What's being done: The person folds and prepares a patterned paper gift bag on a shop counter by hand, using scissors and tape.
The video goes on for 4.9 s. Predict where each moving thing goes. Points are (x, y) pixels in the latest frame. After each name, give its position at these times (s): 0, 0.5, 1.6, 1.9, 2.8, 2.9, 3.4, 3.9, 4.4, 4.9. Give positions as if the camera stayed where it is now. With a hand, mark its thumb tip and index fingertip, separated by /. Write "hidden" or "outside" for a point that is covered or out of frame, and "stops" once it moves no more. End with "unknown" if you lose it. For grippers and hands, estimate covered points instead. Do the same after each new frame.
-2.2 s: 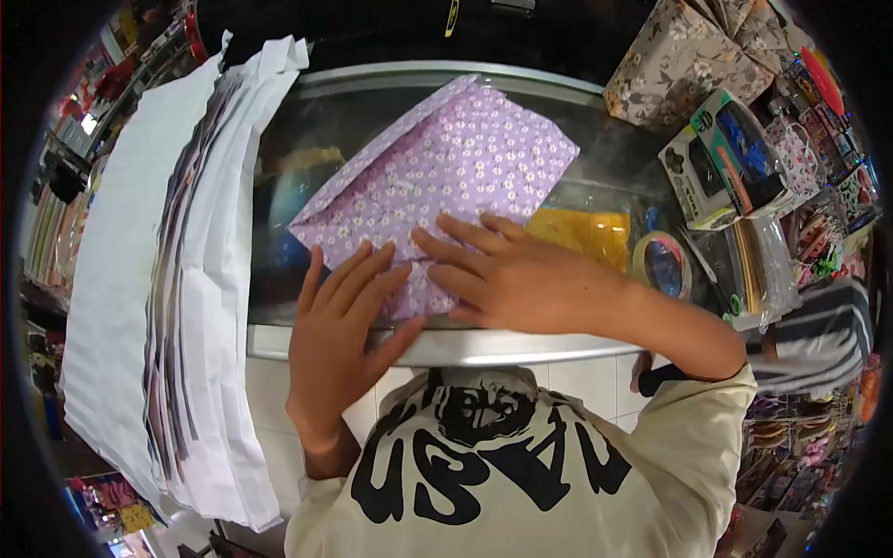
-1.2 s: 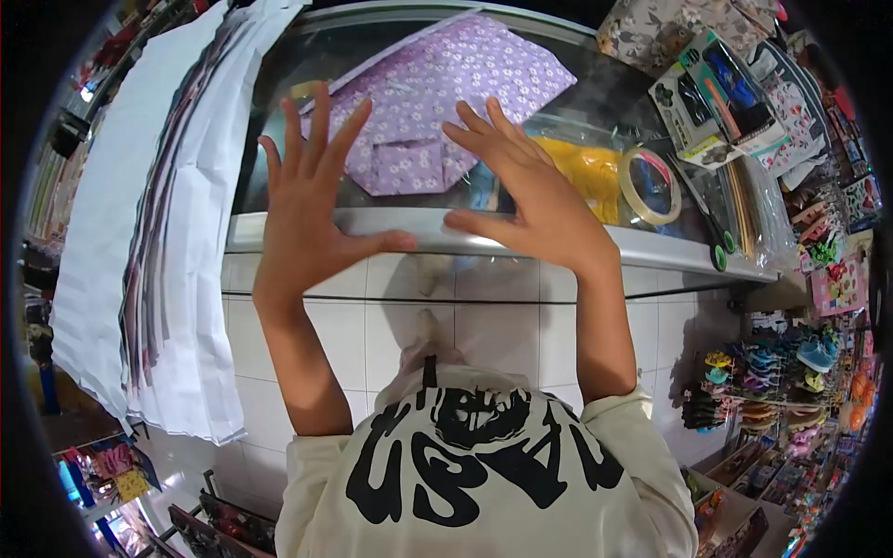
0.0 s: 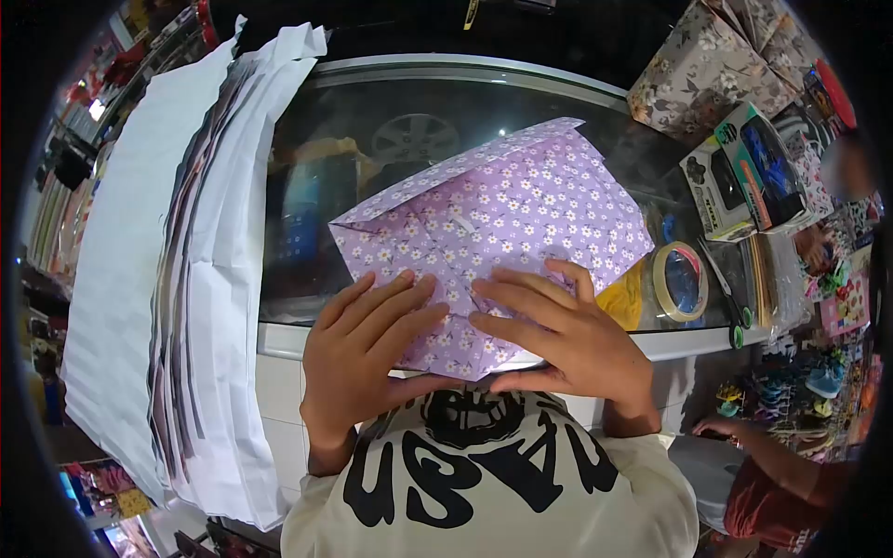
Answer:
purple floral paper gift bag: (488, 234) (482, 249) (470, 249) (465, 233) (467, 226) (471, 222) (485, 224) (469, 231) (467, 225) (446, 218)
left hand: (450, 378)/(433, 316) (435, 380)/(428, 362) (432, 359)/(426, 348) (431, 362)/(422, 346) (419, 352)/(422, 334) (437, 343)/(437, 321) (443, 328)/(440, 302) (441, 348)/(440, 317) (442, 344)/(441, 320) (441, 346)/(441, 301)
right hand: (492, 390)/(477, 324) (502, 384)/(481, 338) (500, 384)/(469, 365) (485, 382)/(457, 335) (548, 305)/(525, 277) (547, 299)/(523, 277) (563, 284)/(553, 268) (591, 290)/(552, 265) (599, 277)/(577, 259) (611, 254)/(584, 232)

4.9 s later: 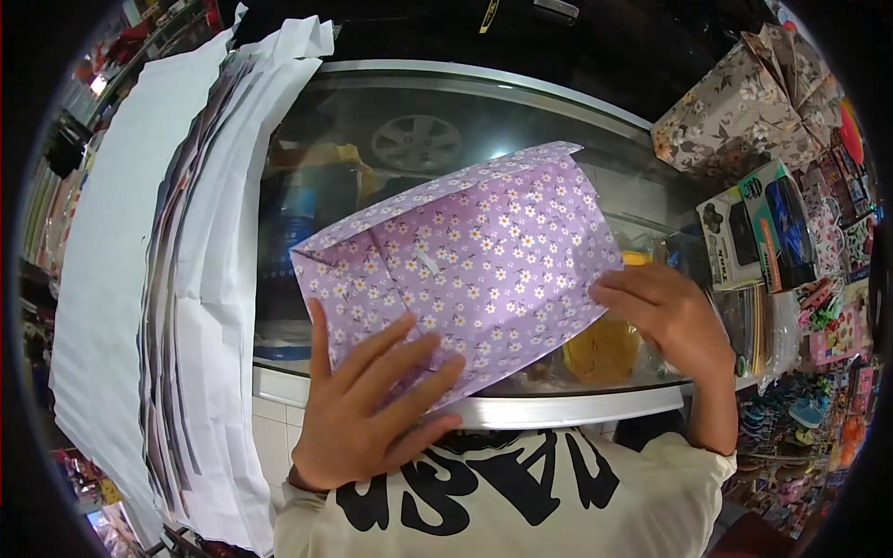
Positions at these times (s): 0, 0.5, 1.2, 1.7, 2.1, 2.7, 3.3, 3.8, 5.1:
purple floral paper gift bag: (460, 272) (465, 265) (467, 264) (460, 269) (454, 265) (447, 260) (445, 258) stops
left hand: (449, 410)/(451, 366) (410, 378)/(442, 341) (414, 368)/(415, 327) (386, 383)/(361, 342) (406, 403)/(367, 346) (401, 426)/(365, 328) (402, 426)/(367, 328) (345, 387)/(350, 326) (351, 384)/(349, 338)
right hand: (626, 315)/(602, 291) (618, 318)/(603, 299) (500, 432)/(462, 362) (492, 440)/(458, 366) (464, 448)/(431, 377) (444, 467)/(396, 375) (442, 457)/(389, 366) (430, 443)/(390, 365) (427, 441)/(381, 373)

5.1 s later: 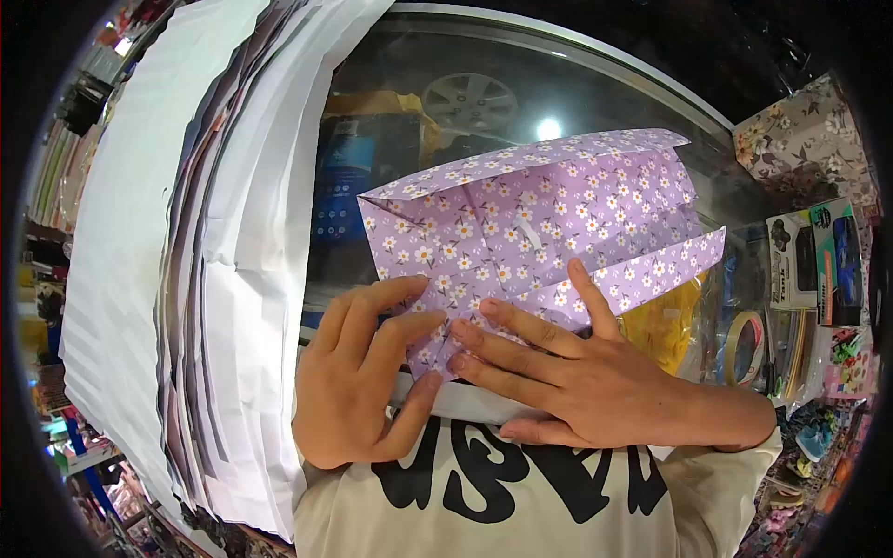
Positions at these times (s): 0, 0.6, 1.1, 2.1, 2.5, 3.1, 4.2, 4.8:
purple floral paper gift bag: (540, 240) (545, 237) (546, 241) (550, 246) (549, 249) (561, 253) (571, 259) (583, 260)
left hand: (421, 374)/(428, 322) (436, 369)/(460, 306) (437, 368)/(458, 305) (417, 333)/(420, 296) (418, 332)/(422, 305) (415, 330)/(428, 302) (544, 448)/(520, 333) (586, 452)/(575, 333)
right hand: (498, 439)/(457, 362) (497, 437)/(463, 362) (498, 439)/(467, 367) (504, 429)/(465, 362) (482, 439)/(442, 373) (479, 439)/(444, 379) (561, 430)/(557, 331) (631, 384)/(646, 297)

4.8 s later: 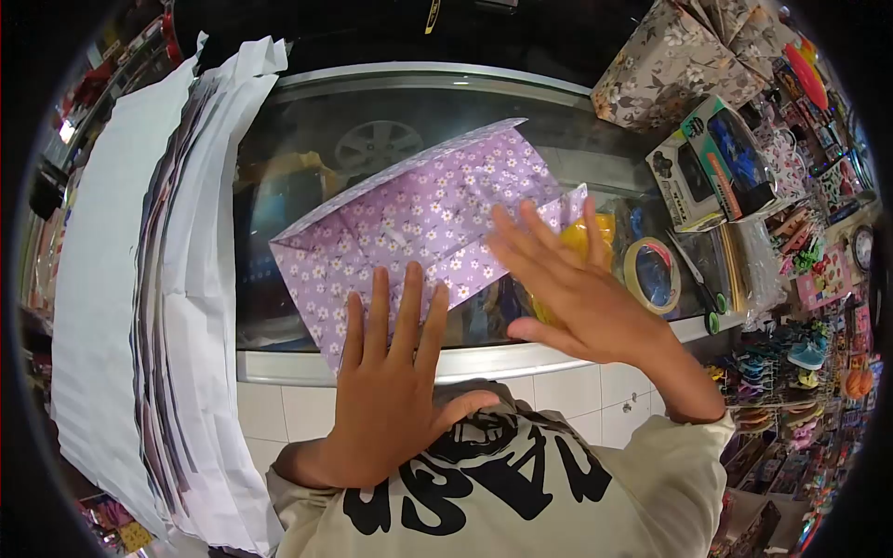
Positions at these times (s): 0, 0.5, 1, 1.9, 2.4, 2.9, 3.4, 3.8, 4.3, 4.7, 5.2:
purple floral paper gift bag: (421, 230) (413, 250) (419, 249) (419, 252) (507, 240) (499, 278) (474, 343) (484, 464) (513, 463) (495, 458) (501, 460)
left hand: (494, 400)/(433, 289) (499, 399)/(437, 291) (476, 399)/(456, 295) (493, 408)/(464, 297) (470, 402)/(422, 323) (345, 327)/(331, 287) (299, 464)/(284, 428) (378, 473)/(328, 458) (438, 461)/(379, 469) (423, 451)/(363, 452) (434, 434)/(365, 434)
right hand: (510, 325)/(487, 243) (532, 279)/(518, 247) (496, 369)/(485, 279) (493, 390)/(484, 298) (508, 362)/(500, 281) (574, 354)/(585, 339) (711, 329)/(758, 276) (581, 412)/(594, 398) (598, 420)/(610, 424) (570, 422)/(583, 419) (561, 452)/(568, 444)

